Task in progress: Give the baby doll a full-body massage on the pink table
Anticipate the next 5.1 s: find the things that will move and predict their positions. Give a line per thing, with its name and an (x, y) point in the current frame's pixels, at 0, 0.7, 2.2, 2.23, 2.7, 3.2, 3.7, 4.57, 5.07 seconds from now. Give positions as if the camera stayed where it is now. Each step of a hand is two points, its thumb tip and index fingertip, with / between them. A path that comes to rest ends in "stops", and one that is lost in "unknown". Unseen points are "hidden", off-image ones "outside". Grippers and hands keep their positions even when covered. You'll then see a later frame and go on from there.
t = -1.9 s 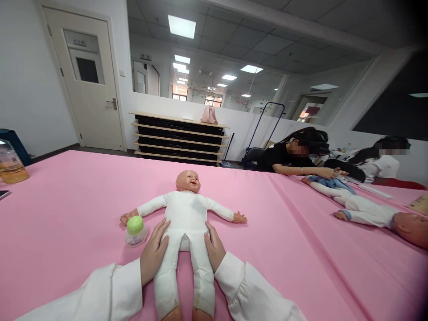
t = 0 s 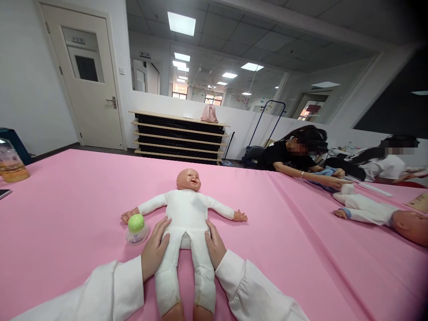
small clear bottle with green cap: (137, 228) (137, 228) (137, 228) (137, 228) (137, 227) (139, 227) (162, 227) stops
left hand: (168, 232)/(171, 220) (168, 232)/(171, 220) (162, 240)/(168, 226) (159, 241)/(166, 227) (146, 226)/(135, 210) (146, 228)/(136, 210) (157, 229)/(174, 225) (164, 237)/(181, 233) (166, 237)/(181, 233)
right hand: (206, 230)/(205, 219) (205, 230)/(205, 219) (205, 230)/(205, 219) (205, 230)/(206, 219) (168, 225)/(156, 224) (172, 217)/(157, 222) (178, 211)/(154, 218) stops

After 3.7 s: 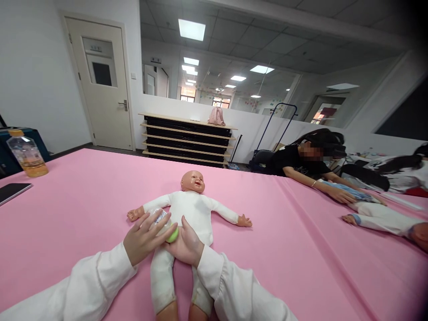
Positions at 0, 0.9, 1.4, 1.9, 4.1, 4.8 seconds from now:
small clear bottle with green cap: (165, 226) (169, 228) (167, 227) (169, 227) (140, 225) (140, 225)
left hand: (160, 228)/(177, 225) (167, 237)/(183, 234) (169, 236)/(183, 234) (176, 240)/(186, 234) (195, 171)/(189, 166) (190, 174)/(191, 171)

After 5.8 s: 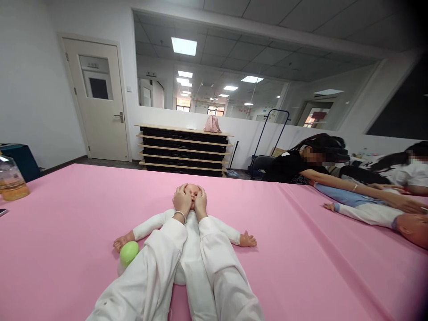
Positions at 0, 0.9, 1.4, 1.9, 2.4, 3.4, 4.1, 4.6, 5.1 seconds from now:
left hand: (186, 189)/(188, 184) (187, 189)/(185, 186) (189, 190)/(184, 185) (185, 190)/(184, 184) (186, 190)/(184, 184) (186, 190)/(184, 184) (182, 189)/(184, 184) (184, 195)/(182, 188) (192, 209)/(180, 189)
right hand: (199, 191)/(197, 186) (193, 190)/(195, 185) (193, 190)/(194, 184) (193, 191)/(195, 185) (192, 191)/(194, 185) (191, 191)/(194, 185) (197, 191)/(194, 186) (193, 202)/(200, 192) (191, 206)/(199, 191)

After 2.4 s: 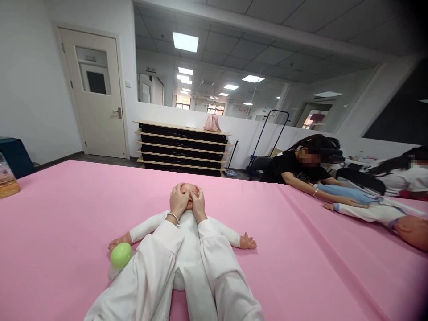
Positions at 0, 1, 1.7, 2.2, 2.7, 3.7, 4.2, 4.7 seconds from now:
left hand: (186, 190)/(184, 184) (186, 191)/(184, 184) (182, 189)/(184, 184) (184, 195)/(182, 188) (192, 210)/(180, 189) (189, 205)/(179, 189) stops
right hand: (192, 192)/(195, 186) (191, 192)/(194, 185) (197, 192)/(194, 186) (193, 203)/(200, 192) (191, 207)/(199, 192) (192, 205)/(197, 191) (198, 201)/(198, 192) (193, 206)/(198, 191)

